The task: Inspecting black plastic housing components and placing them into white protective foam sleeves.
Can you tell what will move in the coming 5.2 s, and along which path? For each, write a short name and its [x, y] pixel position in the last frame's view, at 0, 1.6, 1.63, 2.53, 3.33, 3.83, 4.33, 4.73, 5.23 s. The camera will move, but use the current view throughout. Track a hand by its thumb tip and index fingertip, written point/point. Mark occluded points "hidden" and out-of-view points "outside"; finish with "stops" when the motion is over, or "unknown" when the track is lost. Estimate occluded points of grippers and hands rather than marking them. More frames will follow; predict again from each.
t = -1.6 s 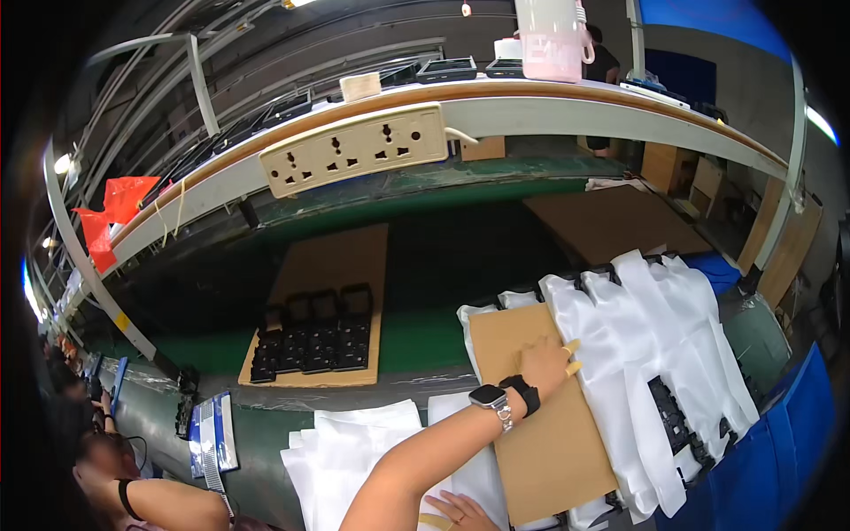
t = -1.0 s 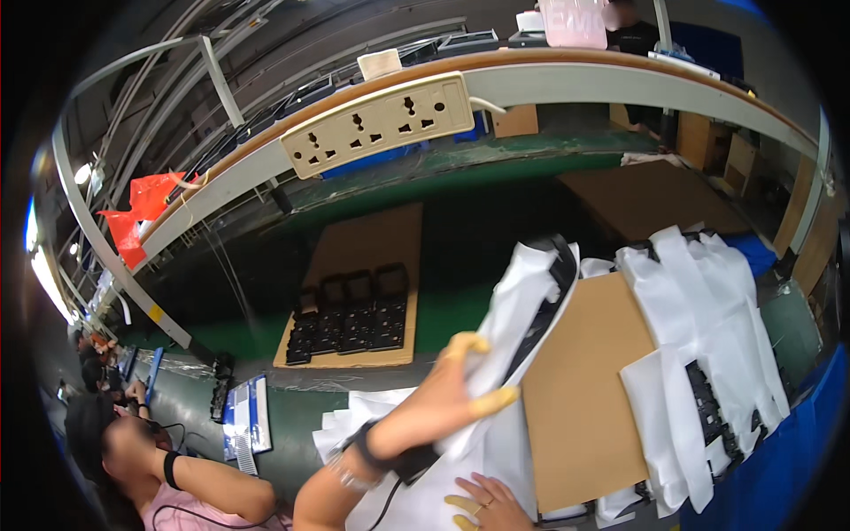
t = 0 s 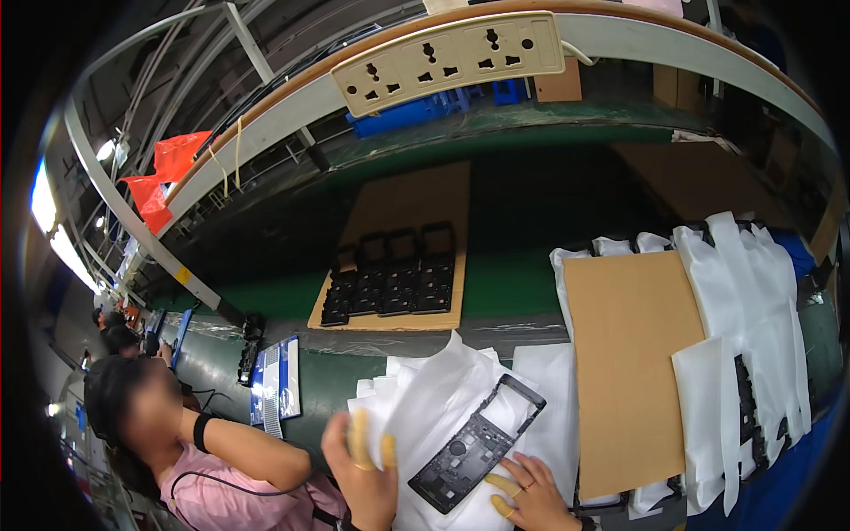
black plastic housing: [475, 445] [472, 439] [469, 435] [404, 437] [465, 321] [431, 313] [427, 321] [406, 310] [406, 310]
left hand: [394, 448]/[374, 418] [480, 501]/[444, 441] [473, 499]/[437, 440] [343, 455]/[437, 421] [440, 385]/[447, 328] [402, 350]/[421, 316] [398, 354]/[415, 322] [493, 327]/[505, 300] [665, 409]/[684, 382]

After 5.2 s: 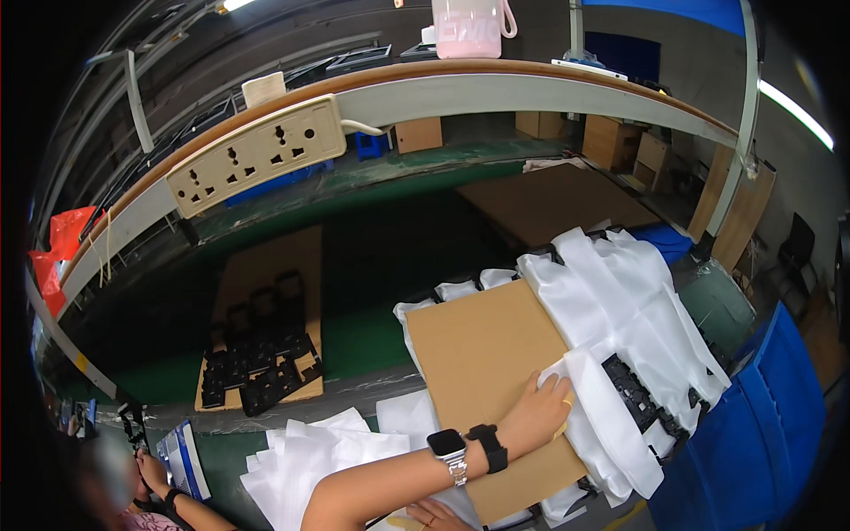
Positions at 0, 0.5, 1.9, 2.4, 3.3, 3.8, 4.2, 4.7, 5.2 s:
black plastic housing: hidden hidden [300, 491] [300, 491] [276, 464] [279, 499] [252, 492] [237, 455] [230, 465]
white foam sleeve: [587, 431] [576, 442] [305, 483] [337, 494] [318, 508] [330, 478] stops
white foam strip: [614, 425] [609, 428] [341, 501] [377, 476] [377, 472] stops
left hand: [552, 423]/[563, 394] [530, 437]/[549, 408] outside/[355, 530] outside [305, 526]/[268, 485] outside/[327, 511] [213, 514]/[292, 463] [201, 464]/[245, 427] [205, 489]/[243, 436]
right hand: outside/[394, 520] outside/[394, 521] outside/[406, 518] outside/[414, 513] outside/[425, 499] [424, 529]/[420, 501] stops

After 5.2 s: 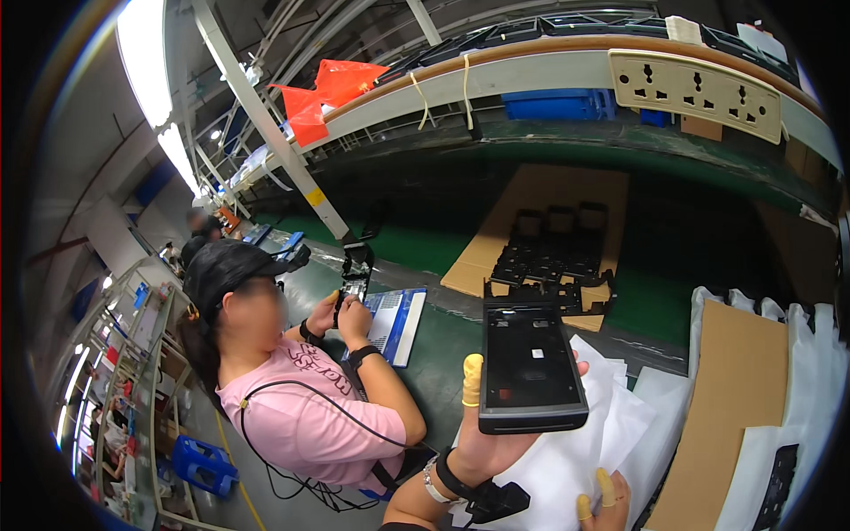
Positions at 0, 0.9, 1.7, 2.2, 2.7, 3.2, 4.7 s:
black plastic housing: [529, 361] [561, 293] [479, 261] stops
black plastic housing: [778, 489] [778, 489] [778, 489] [778, 489] [766, 505] [739, 452] [514, 440]
white foam sleeve: [750, 478] [750, 478] [750, 478] [751, 526] outside [747, 495] [480, 417]
left hand: [484, 374]/[547, 336] [547, 349]/[538, 313] [608, 265]/[606, 254] [729, 474]/[770, 470] [739, 481]/[747, 483] [702, 464]/[739, 445] [499, 463]/[510, 461]
right hand: [583, 499]/[600, 471] [584, 501]/[602, 472] [577, 501]/[599, 474] [565, 496]/[583, 464] [557, 497]/[576, 468] [567, 496]/[584, 471] [559, 504]/[559, 481]

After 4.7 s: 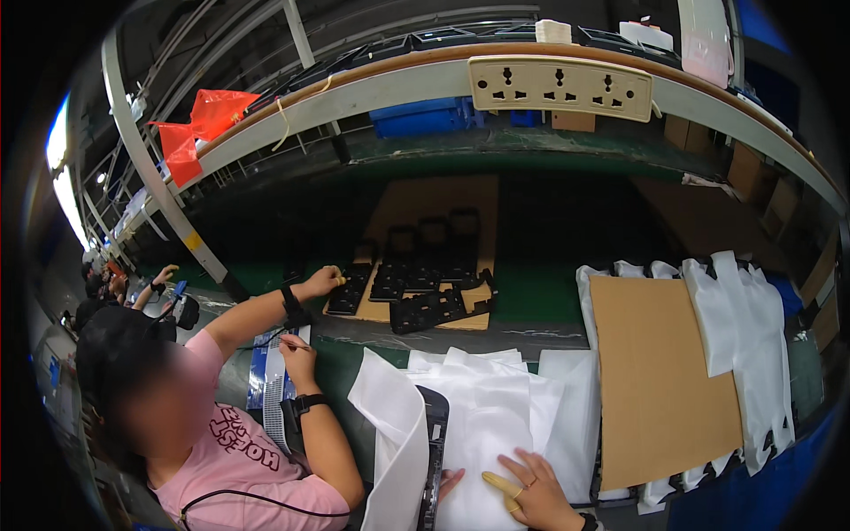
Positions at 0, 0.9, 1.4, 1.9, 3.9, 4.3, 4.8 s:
black plastic housing: [433, 451] [392, 436] [366, 424] [347, 452] [358, 368] [348, 296] [341, 285]
white foam sleeve: [393, 438] [477, 434] [476, 420] stops
left hand: [429, 476]/[439, 472] [444, 466]/[434, 448] [367, 439]/[357, 425] [374, 466]/[401, 449] [354, 381]/[341, 356] [332, 305]/[326, 287] [345, 301]/[332, 287]
right hand: [505, 497]/[495, 477] [524, 479]/[525, 451] [516, 482]/[523, 454] [523, 477]/[524, 447] [526, 476]/[528, 448] [521, 477]/[523, 449] [520, 481]/[522, 453]

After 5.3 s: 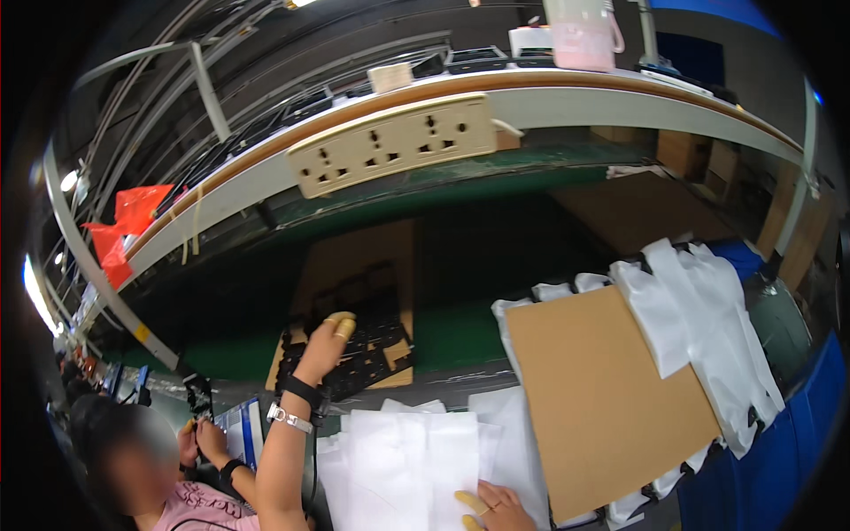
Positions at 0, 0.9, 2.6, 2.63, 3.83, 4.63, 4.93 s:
black plastic housing: hidden [616, 367] [412, 477] [413, 477] [381, 488] [348, 452] [346, 440]
white foam sleeve: [644, 312] [604, 377] [414, 475] stops
left hand: [348, 327]/[350, 321] [594, 428]/[567, 393] [396, 526]/[371, 507] [416, 523]/[384, 497] [352, 519]/[414, 496] [322, 469]/[380, 433] [308, 450]/[364, 421]

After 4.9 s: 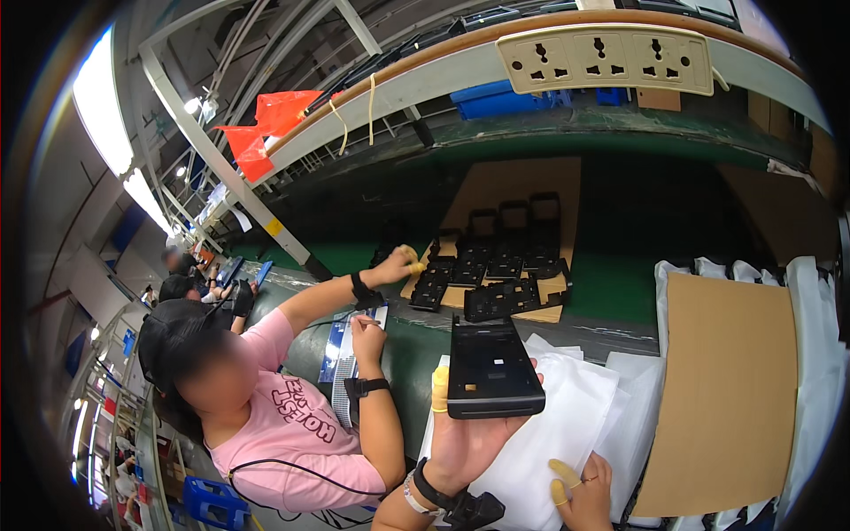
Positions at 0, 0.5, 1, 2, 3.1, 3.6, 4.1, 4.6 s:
black plastic housing: [493, 365] [535, 305] [551, 316] [516, 301] [523, 286] stops
black plastic housing: hidden hidden hidden hidden hidden hidden [651, 342] [551, 435]
white foam sleeve: hidden hidden [807, 314] [807, 314] [807, 314] [774, 342] [648, 363] [518, 400]
left hand: [443, 366]/[508, 349] [524, 364]/[530, 318] [521, 348]/[527, 324] [492, 336]/[492, 310] [783, 373]/[789, 346] [762, 384]/[745, 349] [615, 457]/[618, 407] outside/[559, 506]

